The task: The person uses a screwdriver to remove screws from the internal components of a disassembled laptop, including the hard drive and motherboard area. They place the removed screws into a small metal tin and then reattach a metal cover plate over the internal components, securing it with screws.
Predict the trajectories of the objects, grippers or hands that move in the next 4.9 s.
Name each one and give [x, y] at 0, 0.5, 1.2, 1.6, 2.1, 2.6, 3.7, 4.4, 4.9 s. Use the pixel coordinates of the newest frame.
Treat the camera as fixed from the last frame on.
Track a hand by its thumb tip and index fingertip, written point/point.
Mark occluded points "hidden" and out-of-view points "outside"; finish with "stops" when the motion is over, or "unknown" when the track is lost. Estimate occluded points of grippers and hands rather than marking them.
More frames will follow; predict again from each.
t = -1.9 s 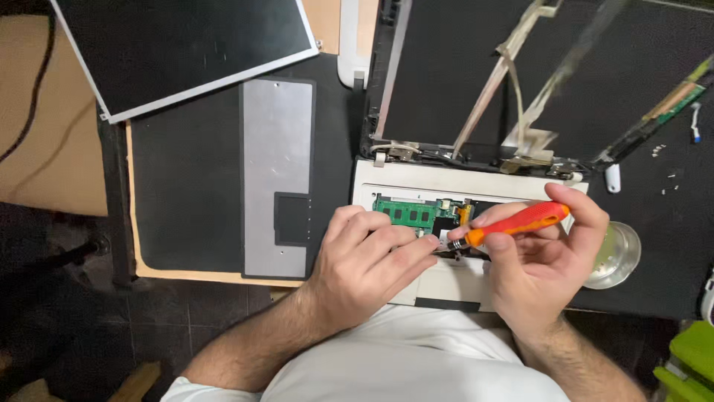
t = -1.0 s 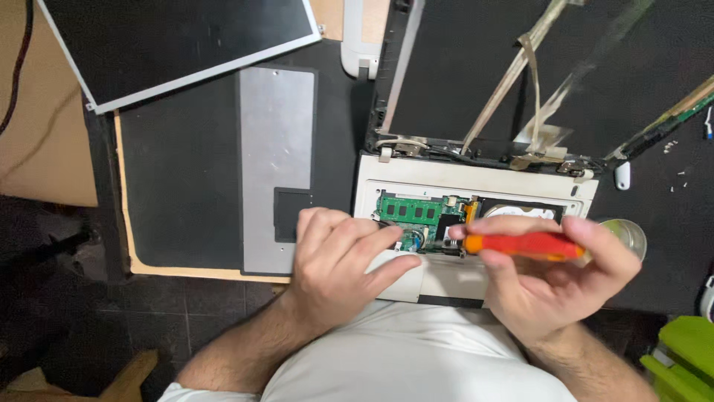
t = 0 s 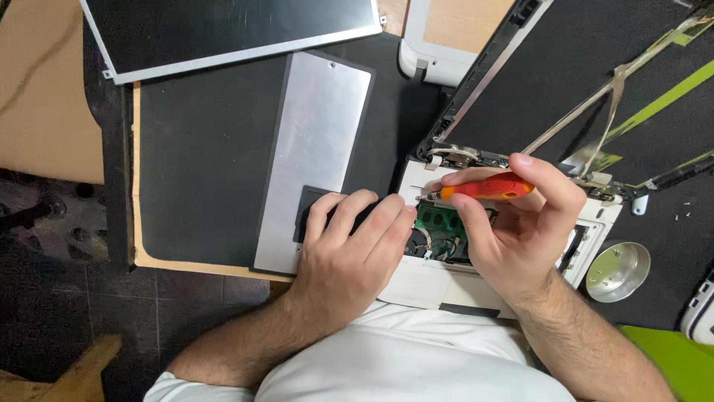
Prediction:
red and orange screwdriver: [482, 189] [463, 210] [436, 218] [441, 214] [439, 213] [433, 209] [436, 210] [584, 369] [676, 316]
silver metal cover plate: [314, 163] [314, 163] [308, 163] [299, 153] [283, 154] stops
left hand: [407, 214]/[409, 210] [407, 212]/[406, 211] [383, 257]/[369, 202] [292, 232]/[343, 206] [403, 239]/[408, 220] [406, 237]/[410, 217] [408, 236]/[410, 217] [424, 252]/[420, 228] [564, 313]/[557, 306]
right hand: [457, 199]/[514, 163] [435, 219]/[488, 202] [444, 236]/[487, 233] [435, 231]/[500, 239] [434, 230]/[497, 235] [488, 223]/[475, 217] [437, 208]/[482, 225] [559, 377]/[577, 356] [670, 303]/[689, 307]

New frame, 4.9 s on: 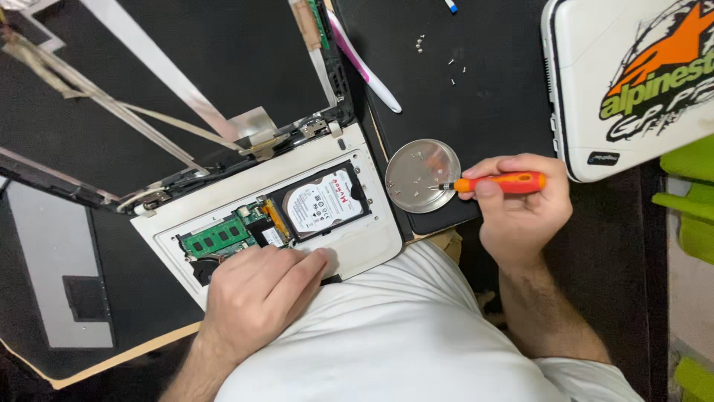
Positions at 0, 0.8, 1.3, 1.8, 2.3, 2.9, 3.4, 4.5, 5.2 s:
red and orange screwdriver: [498, 184] [506, 180] [474, 197] [462, 213] [459, 220] [434, 241] [436, 238] [455, 242] [426, 238]
left hand: [329, 265]/[322, 261] [335, 242]/[326, 240] [378, 242]/[368, 214] [374, 226]/[376, 220] [374, 228]/[376, 224] [369, 226]/[373, 219] [363, 228]/[353, 221] [362, 237]/[363, 224] [362, 235]/[360, 226]
right hand: [482, 175]/[509, 166] [499, 170]/[518, 165] [480, 197]/[498, 179] [467, 217]/[486, 193] [457, 223]/[481, 202] [432, 253]/[434, 236] [431, 251]/[433, 233] [437, 250]/[472, 236] [398, 231]/[426, 227]

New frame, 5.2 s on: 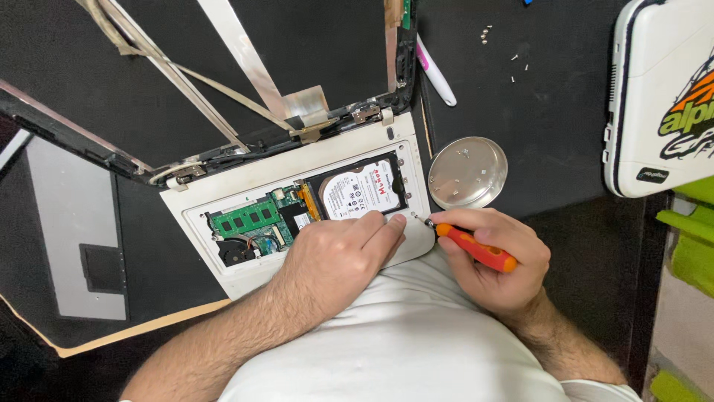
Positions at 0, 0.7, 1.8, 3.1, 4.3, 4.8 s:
red and orange screwdriver: [469, 245] [462, 244] [433, 228] stops
left hand: [398, 234]/[395, 224] [395, 235]/[392, 225] [382, 240]/[395, 217] [365, 248]/[398, 217] stops
right hand: [438, 234]/[472, 234] [430, 233]/[456, 243] [417, 243]/[489, 259] [420, 271]/[467, 272] [419, 263]/[473, 269] [438, 253]/[466, 258]

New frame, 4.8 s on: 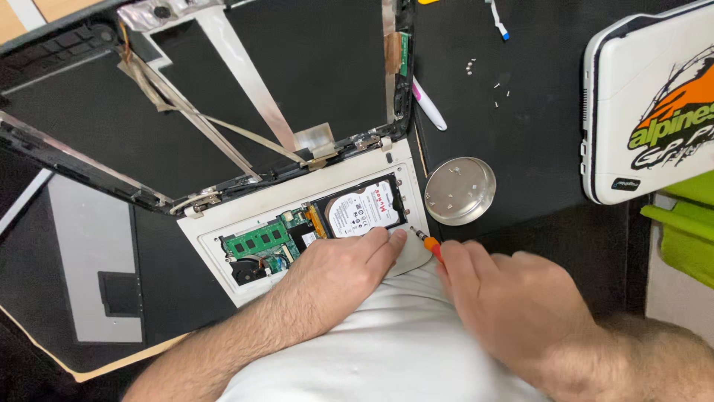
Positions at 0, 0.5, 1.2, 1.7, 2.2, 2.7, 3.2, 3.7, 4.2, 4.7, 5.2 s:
red and orange screwdriver: [433, 246] [430, 244] [427, 243] [440, 265] [474, 267] [498, 265] [524, 241] [517, 226] [527, 240] [497, 258] [495, 259]
left hand: [367, 265]/[397, 231] [369, 263]/[398, 232] [375, 264]/[397, 232] [387, 263]/[396, 234] [408, 246]/[395, 241] [416, 238]/[421, 227] [443, 205]/[445, 188] outside [471, 316]/[455, 318] [423, 241]/[426, 234] [424, 243]/[423, 236]
right hand: [437, 264]/[462, 268] [439, 272]/[446, 245] [438, 262]/[453, 260] [427, 272]/[444, 262] [466, 262]/[469, 259] [488, 265]/[495, 258] [514, 238]/[518, 231] [508, 222]/[513, 213] [525, 236]/[521, 233] [500, 265]/[497, 249] [493, 263]/[492, 250]

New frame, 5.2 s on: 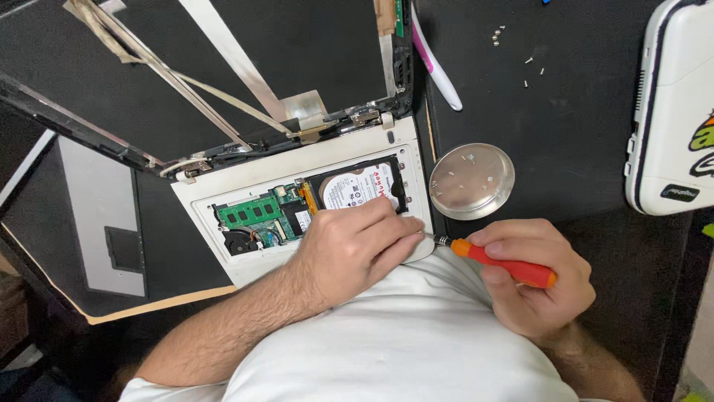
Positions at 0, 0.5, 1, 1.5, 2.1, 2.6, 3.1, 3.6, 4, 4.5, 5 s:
red and orange screwdriver: [496, 260] [500, 262] [502, 263] [503, 267] [500, 266] [500, 266] [500, 266] [499, 263] [469, 258] [456, 260] [450, 258]
left hand: [418, 234]/[419, 226] [415, 236]/[422, 225] [418, 235]/[425, 224] [419, 237]/[426, 226] [418, 239]/[426, 229] [419, 239]/[426, 229] [418, 238]/[426, 229] [418, 238]/[426, 229] [390, 232]/[384, 228] [382, 232]/[392, 226] [385, 235]/[390, 229]
right hand: [492, 265]/[495, 250] [492, 264]/[496, 252] [492, 266]/[497, 255] [492, 267]/[497, 257] [494, 270]/[497, 256] [493, 267]/[497, 255] [494, 267]/[497, 253] [489, 268]/[493, 249] [452, 258]/[463, 249] [438, 257]/[447, 248] [433, 255]/[441, 248]

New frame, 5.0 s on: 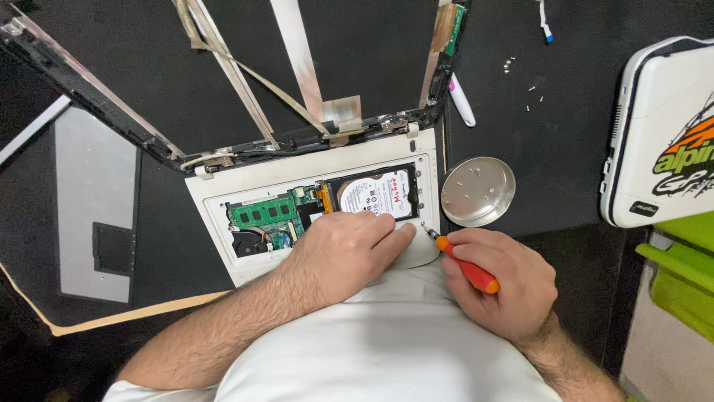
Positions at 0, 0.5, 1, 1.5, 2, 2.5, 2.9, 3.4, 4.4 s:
red and orange screwdriver: [463, 260] [462, 258] [465, 253] [450, 244] [449, 237] [449, 238] [447, 242] [452, 240] [444, 241]
right hand: [445, 258]/[456, 251] [446, 254]/[456, 246] [445, 248]/[462, 243] [445, 258]/[495, 274] [437, 250]/[499, 266] [437, 257]/[494, 267] [452, 261]/[481, 256] [444, 259]/[488, 248] [446, 260]/[479, 254]

